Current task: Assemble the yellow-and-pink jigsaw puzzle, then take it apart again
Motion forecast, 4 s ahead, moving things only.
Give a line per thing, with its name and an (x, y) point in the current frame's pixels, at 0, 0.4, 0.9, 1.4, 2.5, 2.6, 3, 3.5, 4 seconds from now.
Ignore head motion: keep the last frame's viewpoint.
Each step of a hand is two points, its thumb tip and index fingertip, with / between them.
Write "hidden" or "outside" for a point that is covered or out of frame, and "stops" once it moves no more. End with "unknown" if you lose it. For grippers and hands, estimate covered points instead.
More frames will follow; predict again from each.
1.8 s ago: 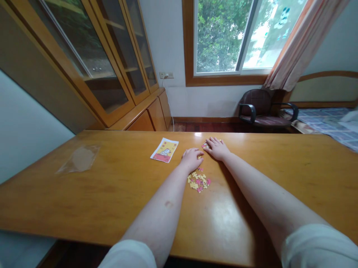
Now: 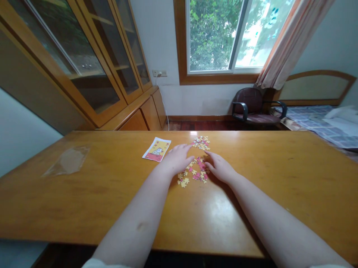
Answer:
pile of mostly yellow puzzle pieces: (193, 171) (193, 171) (198, 162) (201, 164) (202, 164) (202, 164) (201, 162) (203, 162) (200, 161)
left hand: (193, 157)/(192, 146) (195, 185)/(191, 160) (203, 170)/(200, 154) (185, 165)/(192, 165) (191, 174)/(200, 175) (192, 175)/(200, 178) (195, 178)/(203, 181) (191, 171)/(197, 173) (194, 178)/(204, 181)
right hand: (205, 164)/(204, 151) (193, 184)/(195, 160) (201, 169)/(200, 156) (211, 159)/(211, 164) (209, 159)/(210, 167) (211, 156)/(212, 165) (212, 161)/(217, 171) unknown

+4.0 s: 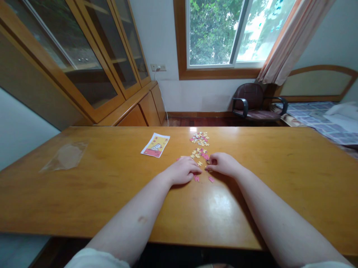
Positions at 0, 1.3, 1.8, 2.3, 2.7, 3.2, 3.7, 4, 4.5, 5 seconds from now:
group of pink puzzle pieces: (205, 157) hidden (206, 161) (203, 173) (201, 175) stops
left hand: (193, 173)/(202, 176) (192, 170)/(201, 168) (191, 169)/(200, 167) (181, 158)/(187, 159) (182, 162)/(188, 165) (182, 161)/(190, 160) (178, 158)/(184, 157) (184, 162)/(190, 159) (185, 164)/(188, 161) (185, 164)/(188, 162)
right hand: (207, 166)/(212, 166) (204, 159)/(203, 151) (205, 160)/(204, 161) (210, 160)/(212, 168) (208, 162)/(211, 169) (207, 160)/(212, 168) (217, 147)/(218, 156) (218, 148)/(217, 151) (215, 171)/(210, 150) (210, 160)/(213, 151)

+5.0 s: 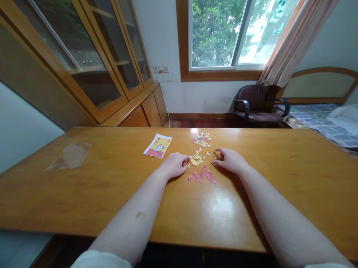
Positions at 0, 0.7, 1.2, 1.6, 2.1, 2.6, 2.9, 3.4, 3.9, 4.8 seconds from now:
left hand: (187, 164)/(189, 163) (191, 167)/(198, 167) (191, 167)/(199, 165) (191, 163)/(196, 161) (191, 163)/(197, 162) (191, 162)/(196, 161) (191, 162)/(196, 160) (184, 158)/(189, 155) (183, 158)/(188, 152) (193, 178)/(195, 169)
right hand: (212, 161)/(214, 152) (215, 162)/(211, 162) (209, 162)/(206, 160) (200, 161)/(201, 148) (202, 153)/(201, 147) (197, 159)/(195, 150) (203, 159)/(202, 151) (219, 155)/(216, 149) (216, 157)/(211, 153) (209, 168)/(206, 167)

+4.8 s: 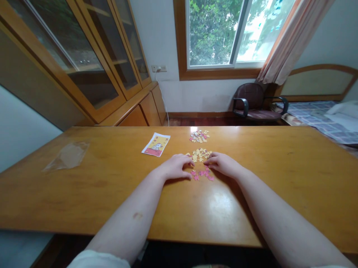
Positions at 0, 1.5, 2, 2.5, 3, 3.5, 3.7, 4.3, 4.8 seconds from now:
pink puzzle piece: hidden (191, 189) (192, 186) (192, 181) stops
pink puzzle piece: hidden hidden hidden hidden hidden (199, 168) (197, 167) (196, 165) (192, 163)
left hand: (192, 176)/(194, 167) (189, 173)/(186, 172) (193, 188)/(185, 178) (195, 184)/(186, 175) (193, 171)/(187, 172) (192, 168)/(189, 170) (194, 167)/(194, 166) (195, 165)/(197, 166) (190, 163)/(194, 163)
right hand: (208, 166)/(204, 165) (194, 189)/(192, 190) (201, 179)/(199, 180) (201, 169)/(198, 170) (200, 170)/(199, 169) (201, 169)/(201, 169) (200, 168)/(200, 168) (196, 166)/(198, 167) (197, 173)/(196, 175)

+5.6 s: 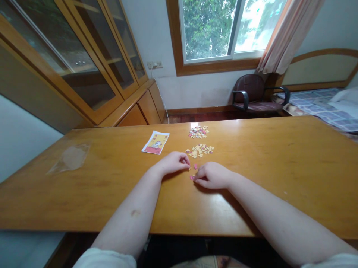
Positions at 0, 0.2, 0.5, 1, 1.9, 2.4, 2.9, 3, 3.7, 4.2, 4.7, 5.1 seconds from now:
pink puzzle piece: hidden hidden hidden hidden hidden hidden (212, 164) (212, 164) (212, 164) (199, 161) (196, 163) (194, 164)
left hand: (190, 167)/(189, 166) (191, 172)/(191, 169) (190, 172)/(190, 170) (189, 173)/(190, 171) (192, 172)/(189, 167) (190, 163)/(192, 162) (187, 159)/(189, 158) (183, 155)/(185, 155) (183, 154)/(183, 155) (194, 164)/(197, 160) (195, 165)/(197, 163) (193, 163)/(193, 163)

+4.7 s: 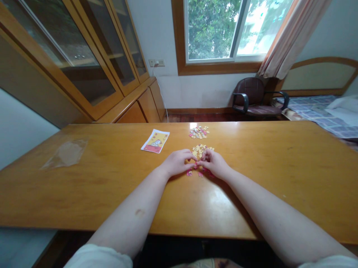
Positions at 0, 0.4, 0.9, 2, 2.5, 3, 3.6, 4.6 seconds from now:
pink puzzle piece: (197, 163) (194, 164) (190, 165) (190, 166) hidden hidden hidden hidden
left hand: (196, 165)/(197, 163) (193, 163)/(193, 163) (190, 165)/(187, 166) (189, 167)/(189, 166) (190, 176)/(191, 166) (188, 175)/(189, 166) (189, 174)/(188, 166) (189, 171)/(192, 169)
right hand: (196, 164)/(203, 159) (195, 163)/(200, 161) (197, 173)/(195, 172) (194, 184)/(190, 175) (206, 166)/(203, 167) (208, 167)/(204, 167) (213, 177)/(214, 174) (208, 164)/(206, 165)

